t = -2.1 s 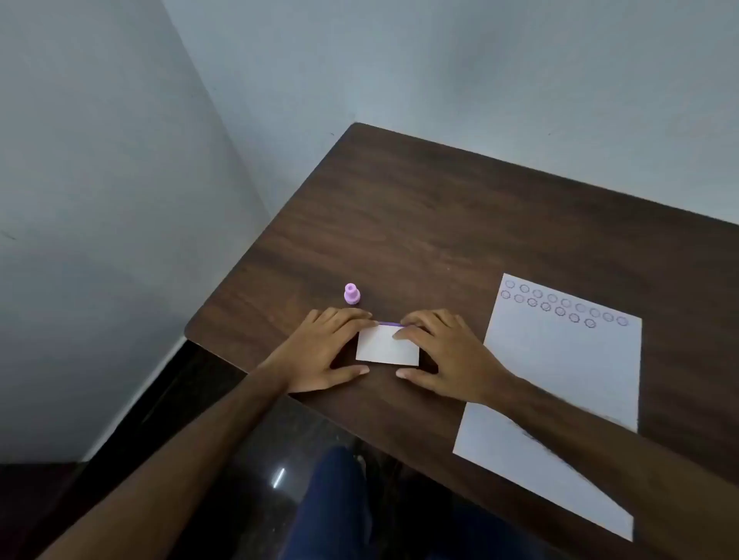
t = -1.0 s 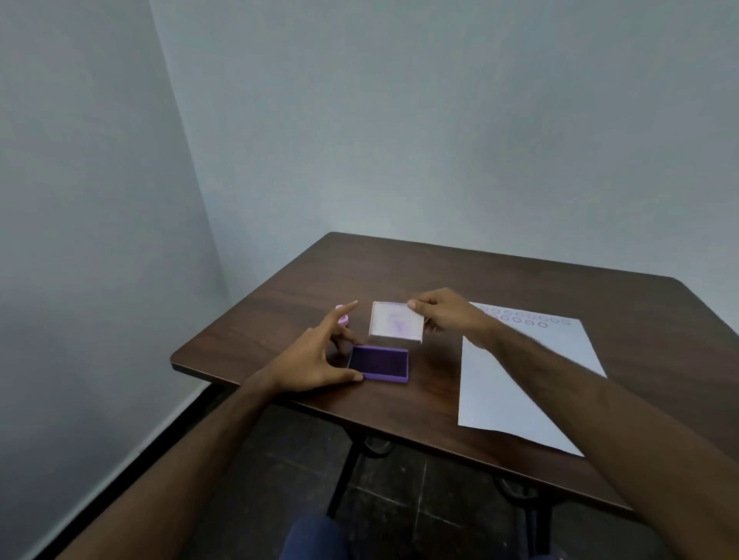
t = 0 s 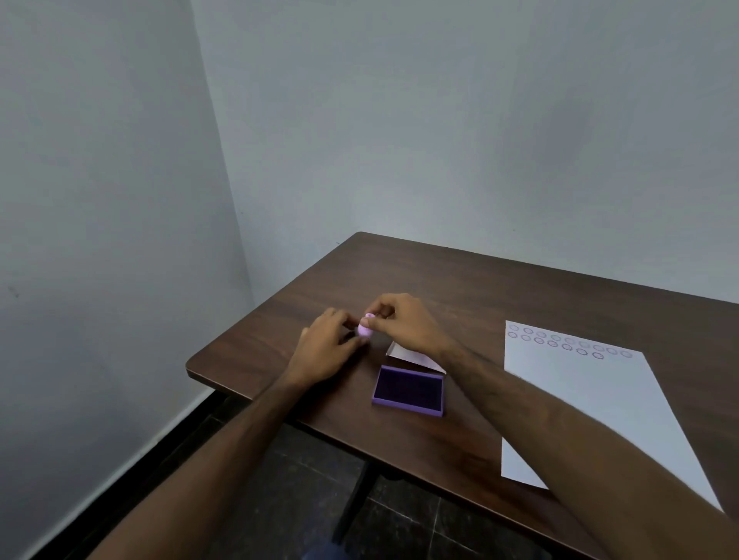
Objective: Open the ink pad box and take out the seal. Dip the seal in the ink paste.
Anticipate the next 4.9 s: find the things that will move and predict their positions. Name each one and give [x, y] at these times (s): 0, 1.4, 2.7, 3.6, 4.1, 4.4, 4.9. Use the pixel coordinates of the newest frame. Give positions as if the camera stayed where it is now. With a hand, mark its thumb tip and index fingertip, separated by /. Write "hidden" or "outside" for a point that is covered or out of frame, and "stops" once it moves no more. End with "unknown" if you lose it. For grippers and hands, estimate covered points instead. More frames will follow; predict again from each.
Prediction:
small pink stamp: [367, 323] [431, 347] [425, 388] [421, 387] [424, 387] [545, 340] [629, 412]
white stamped paper sheet: [589, 406] [589, 406] [589, 406] [589, 406] [589, 406] [589, 406] [630, 489]
left hand: [368, 333]/[358, 328] [374, 339]/[374, 320] [401, 402]/[397, 363] [399, 404]/[397, 364] [399, 406]/[398, 366] [410, 377]/[408, 341] [554, 416]/[555, 378]
right hand: [365, 319]/[368, 322] [434, 344]/[432, 342] [425, 392]/[426, 387] [419, 389]/[422, 385] [419, 391]/[422, 387] [553, 330]/[542, 348] [639, 396]/[632, 427]

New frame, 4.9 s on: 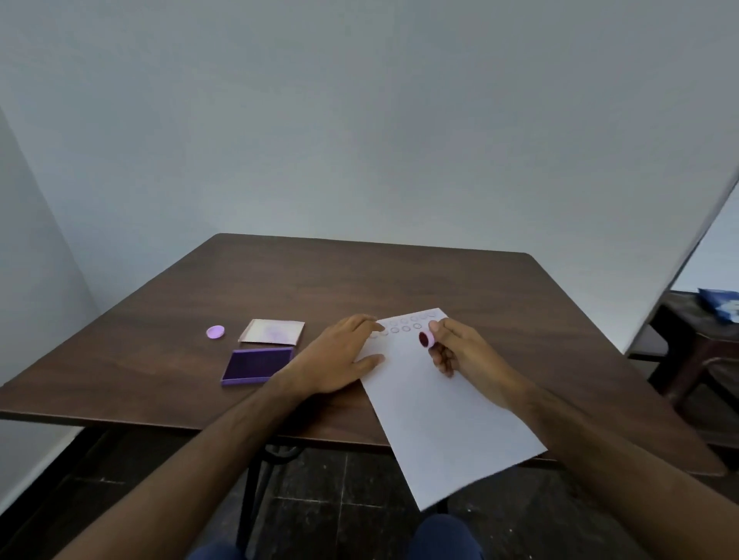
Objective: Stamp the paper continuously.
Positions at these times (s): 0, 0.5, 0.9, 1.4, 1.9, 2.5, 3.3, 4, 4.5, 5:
small pink stamp: [428, 337] [430, 315] [424, 323] [423, 324] [418, 343] [412, 354] stops
white stamped paper sheet: [439, 395] [456, 411] [455, 418] [455, 418] [459, 452] stops
left hand: [381, 355]/[383, 327] [397, 370]/[393, 332] [398, 370]/[392, 337] [397, 370]/[393, 333] [396, 366]/[404, 338] [393, 370]/[404, 345] [392, 372]/[402, 346] stops
right hand: [429, 323]/[428, 346] [427, 315]/[429, 319] [423, 323]/[424, 326] [422, 324]/[426, 327] [409, 343]/[415, 345] [404, 357]/[412, 356] stops

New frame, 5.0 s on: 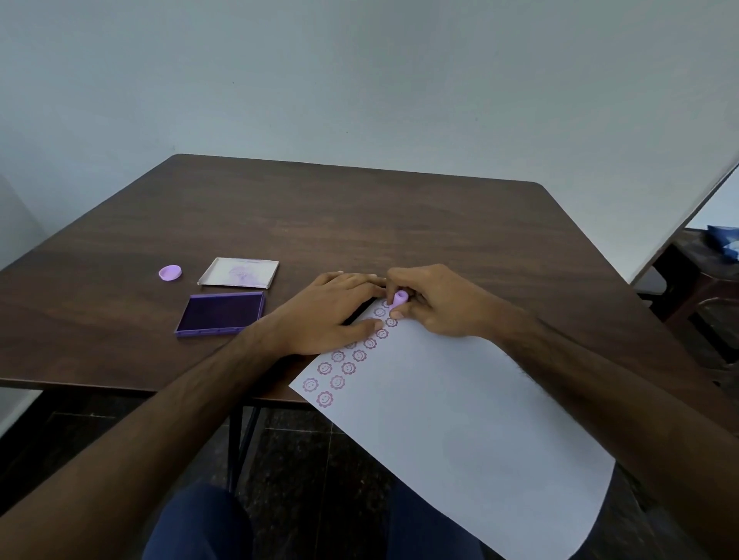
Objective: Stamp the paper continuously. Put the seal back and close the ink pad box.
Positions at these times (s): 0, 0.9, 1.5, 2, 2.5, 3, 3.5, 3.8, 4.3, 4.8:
white ink pad lid: [239, 274] [239, 274] [239, 274] [239, 274] [239, 274] [239, 274] [239, 274] [239, 274] [239, 274] [234, 247]
small pink stamp: [398, 301] [425, 272] [423, 228] [290, 227] [232, 235] [203, 249] [190, 243] [152, 251] [149, 254] [145, 258]
round pink stamp cap: [170, 272] [170, 272] [170, 272] [170, 272] [186, 254] [184, 252] [177, 252] [159, 261] hidden hidden
white stamped paper sheet: [451, 413] [445, 400] [393, 301] stops
left hand: [380, 318]/[388, 291] [376, 308]/[388, 280] [234, 248]/[250, 237] [179, 280]/[169, 260] [192, 266]/[187, 240] [194, 264]/[186, 235] [188, 259]/[175, 230] [156, 244]/[149, 263] [187, 255]/[203, 238] [194, 253]/[187, 228]
right hand: [394, 303]/[401, 303] [427, 267]/[422, 272] [425, 226]/[424, 231] [293, 225]/[290, 227] [235, 231]/[225, 235] [203, 243]/[202, 244] [177, 247]/[188, 239] [236, 223]/[241, 226] [277, 252]/[273, 249] [272, 241]/[272, 218]

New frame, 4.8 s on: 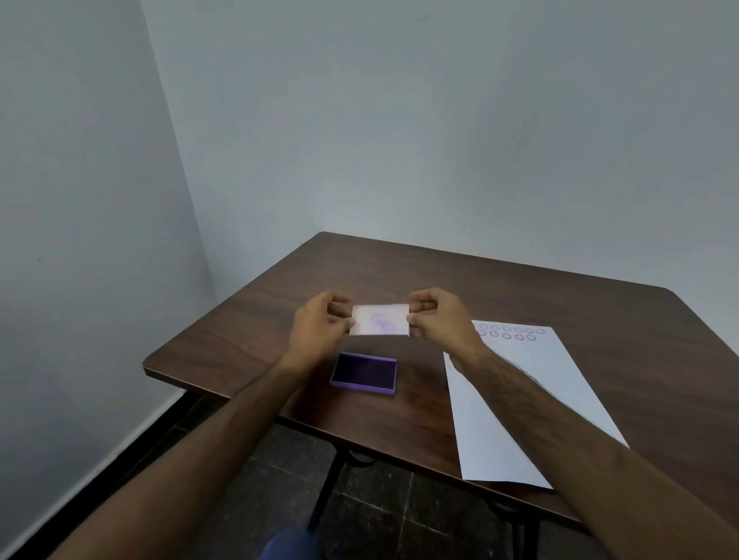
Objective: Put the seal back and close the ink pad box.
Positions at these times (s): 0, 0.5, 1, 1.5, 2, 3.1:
white ink pad lid: [380, 320] [369, 334] [368, 343] [365, 363] [365, 372] [353, 355]
left hand: [350, 321]/[348, 300] [334, 331]/[336, 320] [333, 339]/[336, 334] [326, 363]/[339, 357] [350, 385]/[351, 368] [477, 385]/[477, 351]
right hand: [411, 320]/[412, 300] [401, 335]/[399, 329] [399, 342]/[396, 339] [403, 371]/[393, 362] [387, 386]/[385, 365] [517, 393]/[515, 359]

